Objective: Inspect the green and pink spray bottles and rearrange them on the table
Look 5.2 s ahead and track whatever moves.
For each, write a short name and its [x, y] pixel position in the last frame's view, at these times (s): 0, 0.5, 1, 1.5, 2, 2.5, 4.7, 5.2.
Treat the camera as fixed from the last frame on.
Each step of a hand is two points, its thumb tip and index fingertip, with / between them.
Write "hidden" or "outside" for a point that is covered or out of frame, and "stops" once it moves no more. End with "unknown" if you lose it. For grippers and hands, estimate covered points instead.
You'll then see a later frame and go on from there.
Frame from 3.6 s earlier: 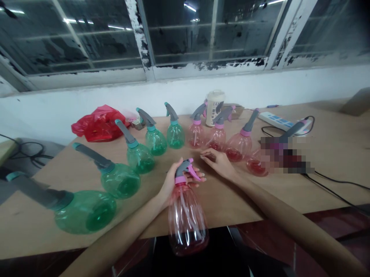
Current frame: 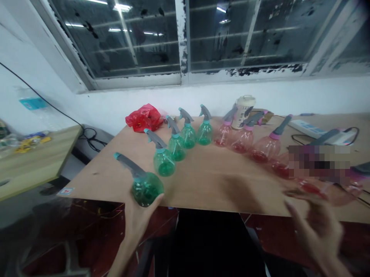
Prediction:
green spray bottle: [146, 186] [220, 187] [230, 176] [227, 169] [227, 170] [227, 170] [229, 166] [233, 185]
left hand: [160, 194]/[137, 182] [232, 207]/[212, 178] [241, 196]/[221, 169] [209, 173]/[199, 157] [195, 153]/[187, 148] [202, 144]/[198, 141] unknown
right hand: [289, 208]/[297, 203] [221, 190]/[225, 166] [224, 164]/[226, 152] [223, 158]/[224, 148] [223, 158]/[223, 147] [222, 158]/[223, 149] [220, 154]/[219, 147] [244, 150]/[239, 145]

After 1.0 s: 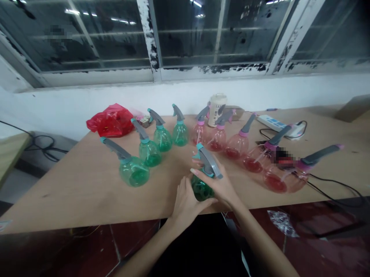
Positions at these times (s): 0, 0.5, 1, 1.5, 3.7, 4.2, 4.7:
green spray bottle: [203, 182] [200, 175] [200, 176] [200, 175] [200, 173] [204, 190] [205, 198]
left hand: [215, 201]/[197, 173] [184, 180]/[174, 163] [169, 159]/[163, 153] [178, 147]/[175, 144] unknown
right hand: [195, 172]/[198, 157] [195, 164]/[196, 153] [195, 164]/[196, 152] [195, 164]/[196, 154] [191, 161]/[191, 153] [214, 155]/[210, 150] [214, 162]/[211, 151]

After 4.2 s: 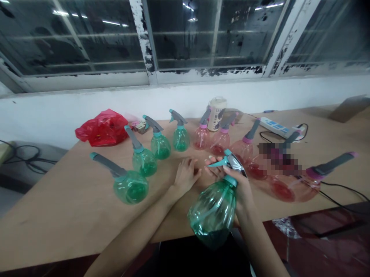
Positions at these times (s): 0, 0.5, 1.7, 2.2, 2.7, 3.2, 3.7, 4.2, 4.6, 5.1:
green spray bottle: [214, 210] [217, 221] [215, 218] [216, 220] [215, 213] [215, 208] [217, 219] [220, 220] [221, 220] [224, 225]
right hand: [222, 167]/[217, 161] [223, 176]/[218, 163] [221, 177]/[214, 166] [227, 172]/[223, 175] [234, 177]/[225, 170] [222, 181]/[220, 171] [235, 171]/[228, 176] [252, 162]/[228, 163] [252, 162]/[229, 164] [249, 167]/[236, 169]

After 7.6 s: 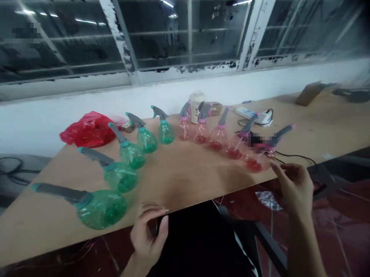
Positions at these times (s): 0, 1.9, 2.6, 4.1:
pink spray bottle: [258, 157] [170, 179] [178, 193] [189, 197]
left hand: [163, 217]/[162, 214] [169, 162]/[168, 154] [162, 155]/[167, 154] [163, 156]/[174, 155]

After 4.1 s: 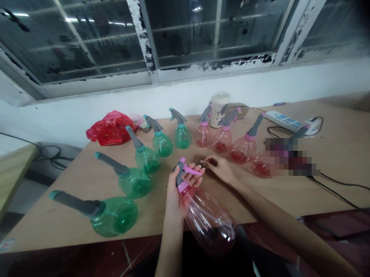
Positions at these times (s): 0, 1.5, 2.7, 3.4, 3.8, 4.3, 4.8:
left hand: [180, 166]/[192, 166] [183, 166]/[195, 167] [175, 171]/[191, 171] [178, 173]/[191, 176] [177, 171]/[190, 171] [178, 173]/[189, 176] [187, 169]/[197, 168]
right hand: [204, 162]/[204, 164] [207, 159]/[208, 160] [208, 159]/[210, 156] [208, 159]/[210, 156] [208, 160]/[210, 156] [207, 160]/[210, 157] [213, 165]/[212, 165]

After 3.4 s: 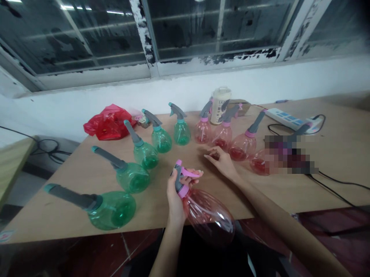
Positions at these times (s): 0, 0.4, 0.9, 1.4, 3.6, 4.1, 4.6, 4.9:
pink spray bottle: [205, 212] [204, 213] [203, 218] [207, 215] [295, 183] [292, 185] stops
pink spray bottle: [264, 160] [264, 160] [264, 160] [264, 160] [203, 174] [201, 178] stops
left hand: [176, 169]/[189, 172] [175, 167]/[188, 167] [176, 169]/[187, 172] [186, 165]/[195, 164] [213, 172]/[200, 163] [216, 166]/[200, 148] [211, 161]/[213, 148] [207, 159]/[210, 148]
right hand: [207, 156]/[209, 153] [206, 156]/[208, 153] [206, 157]/[208, 154] [211, 161]/[211, 161] [272, 193]/[308, 171] [318, 223]/[360, 206] [310, 237]/[324, 225] [246, 209]/[249, 200]

